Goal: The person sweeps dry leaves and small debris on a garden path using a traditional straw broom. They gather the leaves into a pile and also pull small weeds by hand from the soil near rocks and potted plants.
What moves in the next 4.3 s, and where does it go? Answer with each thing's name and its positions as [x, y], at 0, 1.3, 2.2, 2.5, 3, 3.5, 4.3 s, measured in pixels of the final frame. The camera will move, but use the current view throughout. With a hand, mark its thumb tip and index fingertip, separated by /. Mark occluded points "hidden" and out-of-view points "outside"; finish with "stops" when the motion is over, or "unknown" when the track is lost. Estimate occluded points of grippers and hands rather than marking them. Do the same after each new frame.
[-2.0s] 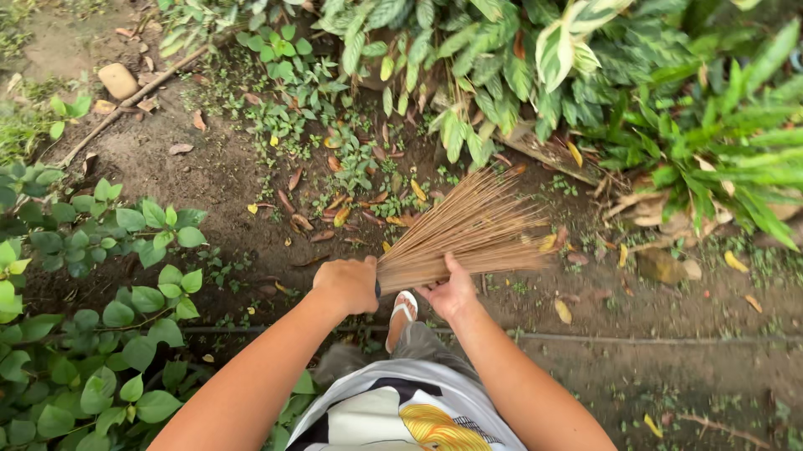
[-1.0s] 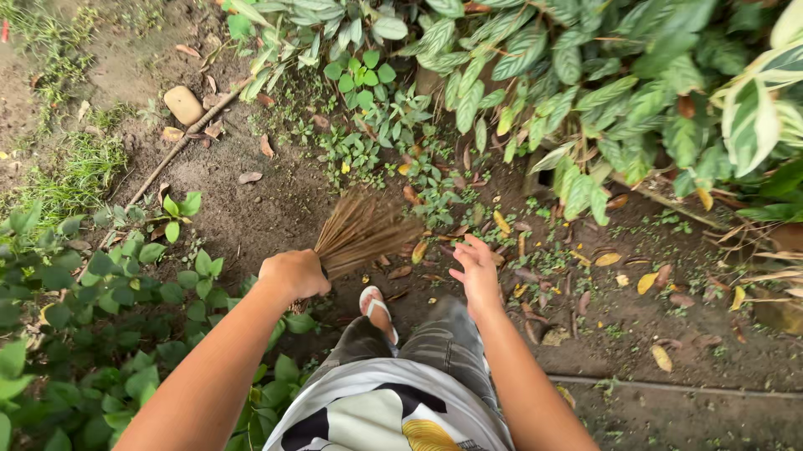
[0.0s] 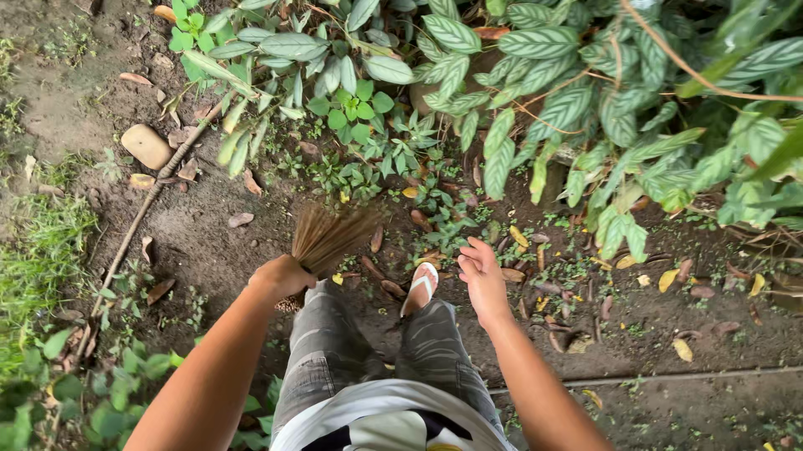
straw broom: [324, 243] [163, 146] [176, 195] [242, 211] [144, 237] [258, 225] [301, 237]
left hand: [314, 285]/[298, 281] [188, 181]/[180, 190] [193, 228]/[193, 237] [215, 257]/[213, 249] [160, 272]/[156, 282] [207, 271]/[210, 263] [276, 289]/[282, 264]
right hand: [463, 259]/[470, 241] [246, 233]/[265, 219] [250, 256]/[271, 243] [245, 258]/[265, 245] [231, 260]/[249, 244] [233, 254]/[253, 240] [298, 279]/[315, 266]

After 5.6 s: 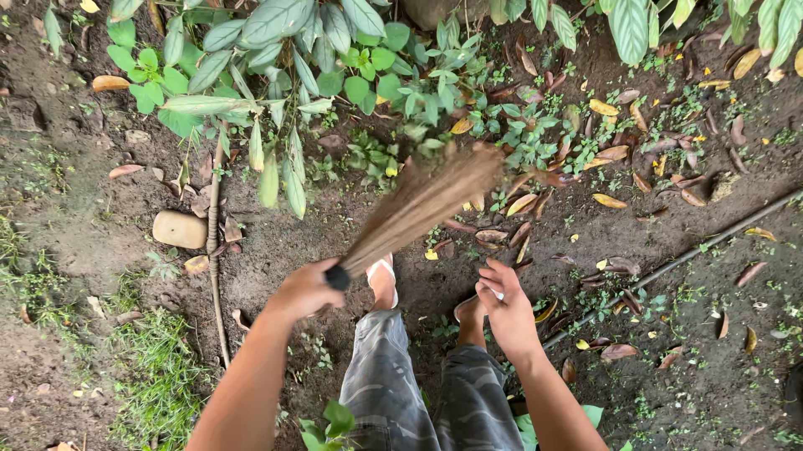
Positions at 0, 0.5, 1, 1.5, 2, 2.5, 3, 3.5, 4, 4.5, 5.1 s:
straw broom: [401, 217] [335, 190] [353, 208] [422, 224] [429, 235] [497, 265] [450, 273] [575, 277] [405, 214] [485, 221] [378, 215]
loose pile of dry brown and yellow leaves: [527, 200] [529, 202] [529, 202] [529, 202] [529, 202] [565, 203] [632, 224] [592, 206] [568, 193] stops
left hand: [340, 305]/[342, 268] [357, 251]/[338, 244] [315, 293]/[307, 252] [430, 288]/[412, 273] [405, 320]/[393, 287] [505, 334]/[482, 307] [470, 343]/[442, 327] [539, 350]/[528, 323] [422, 283]/[408, 275] [463, 286]/[450, 264] [393, 258]/[392, 262]
right hand: [481, 286]/[489, 262] [491, 296]/[498, 272] [493, 297]/[500, 274] [515, 310]/[520, 289] [528, 317]/[534, 295] [559, 330]/[565, 308] [581, 338]/[588, 316] [582, 341]/[589, 318] [556, 307]/[563, 280] [531, 287]/[541, 265] [554, 294]/[565, 273]

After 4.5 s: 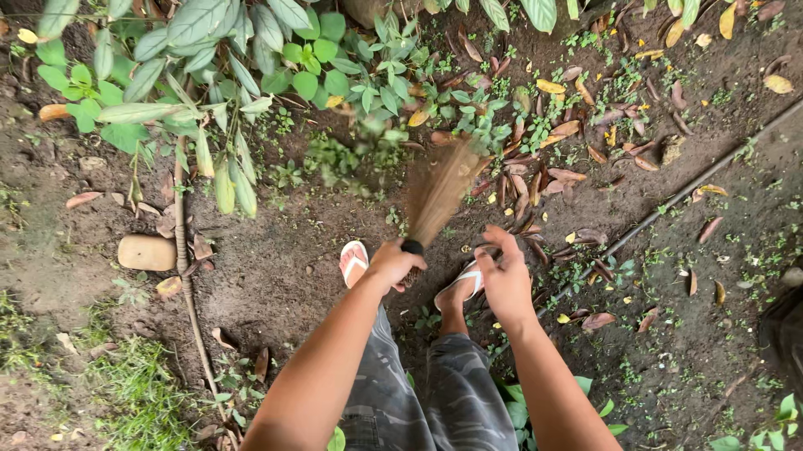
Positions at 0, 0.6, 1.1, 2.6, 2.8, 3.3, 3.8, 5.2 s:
straw broom: [438, 200] [331, 205] [445, 193] [428, 168] [336, 162] [433, 151] [394, 114] [351, 68]
left hand: [423, 266]/[411, 247] [351, 247]/[351, 250] [456, 242]/[447, 240] [384, 236]/[381, 218] [349, 224]/[334, 219] [452, 213]/[429, 189] [401, 184]/[378, 161] [372, 119]/[364, 127]
right hand: [480, 253]/[489, 231] [500, 255]/[510, 235] [565, 253]/[569, 230] [502, 205]/[506, 185] [502, 207]/[507, 186] [512, 216]/[516, 199] [510, 214]/[515, 194] [494, 199]/[500, 179]

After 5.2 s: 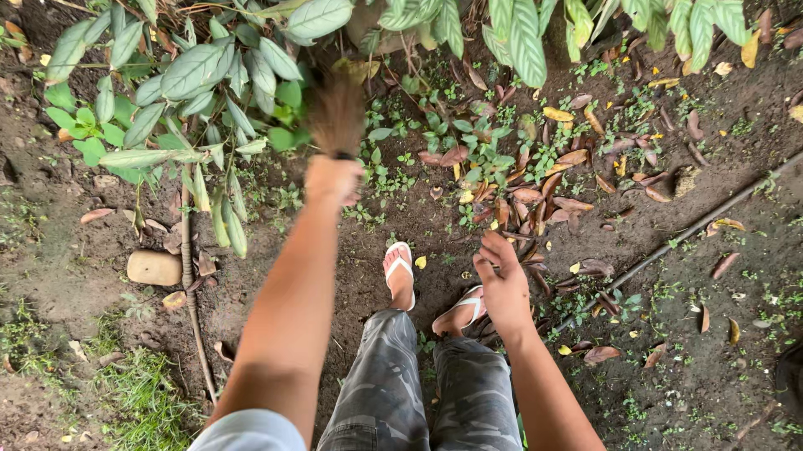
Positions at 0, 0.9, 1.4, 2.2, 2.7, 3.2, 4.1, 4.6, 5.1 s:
straw broom: [339, 123] [351, 118] [369, 155] [433, 178] [404, 145] [515, 214] [512, 222] [437, 219] [552, 236]
loose pile of dry brown and yellow leaves: [531, 200] [531, 200] [531, 200] [531, 200] [531, 200] [531, 200] [531, 200] [531, 200] [572, 198]
left hand: [359, 172]/[353, 177] [379, 186]/[368, 177] [324, 226]/[315, 188] [393, 248]/[392, 205] [419, 212]/[402, 202] [492, 296]/[473, 254] [532, 288]/[506, 261] [455, 279]/[439, 271] [568, 304]/[550, 285]
right hand: [479, 260]/[487, 237] [475, 262]/[482, 239] [479, 265]/[488, 241] [485, 268]/[494, 247] [513, 278]/[517, 253] [561, 278]/[566, 256] [576, 282]/[577, 261] [586, 274]/[585, 256] [611, 280]/[611, 264]

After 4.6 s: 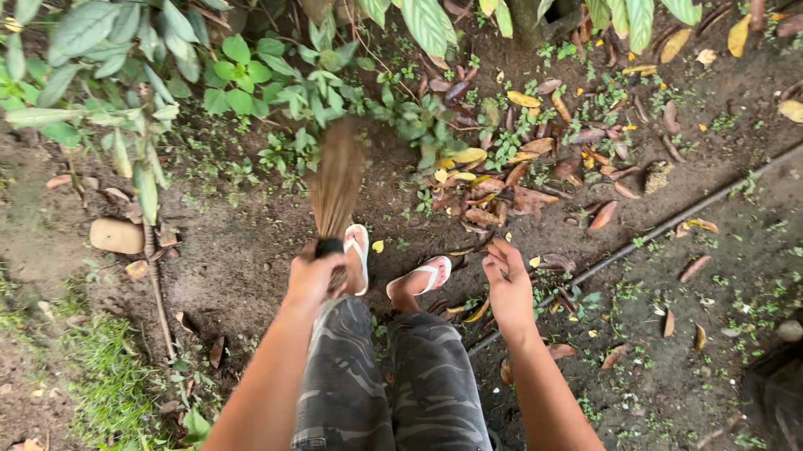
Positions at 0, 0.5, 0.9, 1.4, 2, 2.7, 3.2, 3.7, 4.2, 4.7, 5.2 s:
straw broom: [335, 194] [471, 222] [434, 200] [437, 172] [411, 84] [505, 174] [470, 65] [468, 68] [472, 126] [455, 70] [486, 149]
loose pile of dry brown and yellow leaves: [508, 185] [517, 186] [537, 190] [556, 182] stops
left hand: [346, 257]/[338, 249] [476, 292]/[467, 273] [396, 281]/[387, 243] [437, 245]/[420, 213] [413, 169]/[397, 139] [427, 212]/[434, 183] [436, 129]/[433, 110] [414, 136]/[416, 100] [402, 170]/[414, 145] [444, 146]/[437, 121] [423, 215]/[423, 169]
right hand: [489, 262]/[494, 243] [514, 269]/[518, 253] [508, 270]/[512, 254] [508, 259]/[515, 239] [519, 246]/[524, 228] [525, 239]/[531, 221] [540, 234]/[546, 214] [540, 234]/[546, 214] [531, 243]/[538, 225] [537, 242]/[542, 225] [543, 238]/[550, 220]

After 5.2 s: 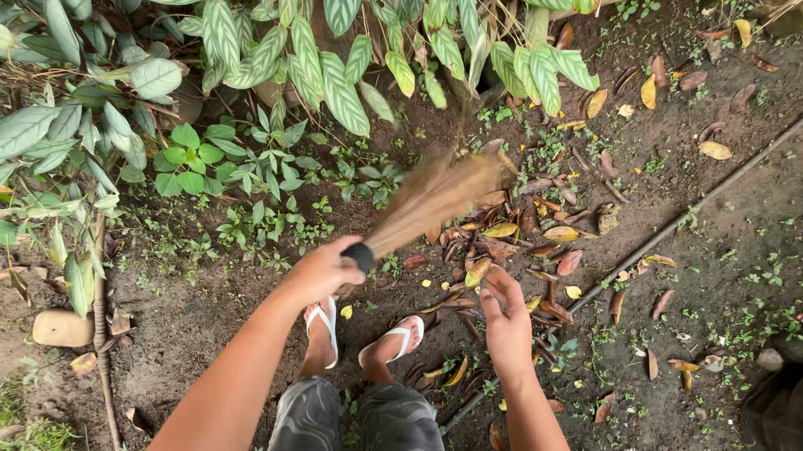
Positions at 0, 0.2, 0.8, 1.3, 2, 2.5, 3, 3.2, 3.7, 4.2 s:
straw broom: [420, 210] [365, 182] [479, 283] [354, 255] [410, 306] [408, 298] [303, 291] [356, 287] [373, 319] [384, 286]
loose pile of dry brown and yellow leaves: [507, 229] [507, 229] [510, 233] [502, 244] [516, 263] stops
left hand: [362, 281]/[362, 234] [351, 265]/[337, 226] [427, 355]/[427, 307] [360, 347]/[343, 315] [340, 403]/[342, 347] [381, 373]/[371, 329] [308, 380]/[291, 342] [362, 361]/[353, 330] [319, 425]/[319, 370] [379, 368]/[368, 329]
right hand: [486, 294]/[492, 275] [488, 293]/[493, 274] [490, 324]/[498, 306] [476, 335]/[482, 316] [462, 348]/[470, 327] [441, 375]/[450, 354] [417, 415]/[427, 390] [420, 425]/[433, 400] [421, 426]/[433, 400] [422, 419]/[432, 395]

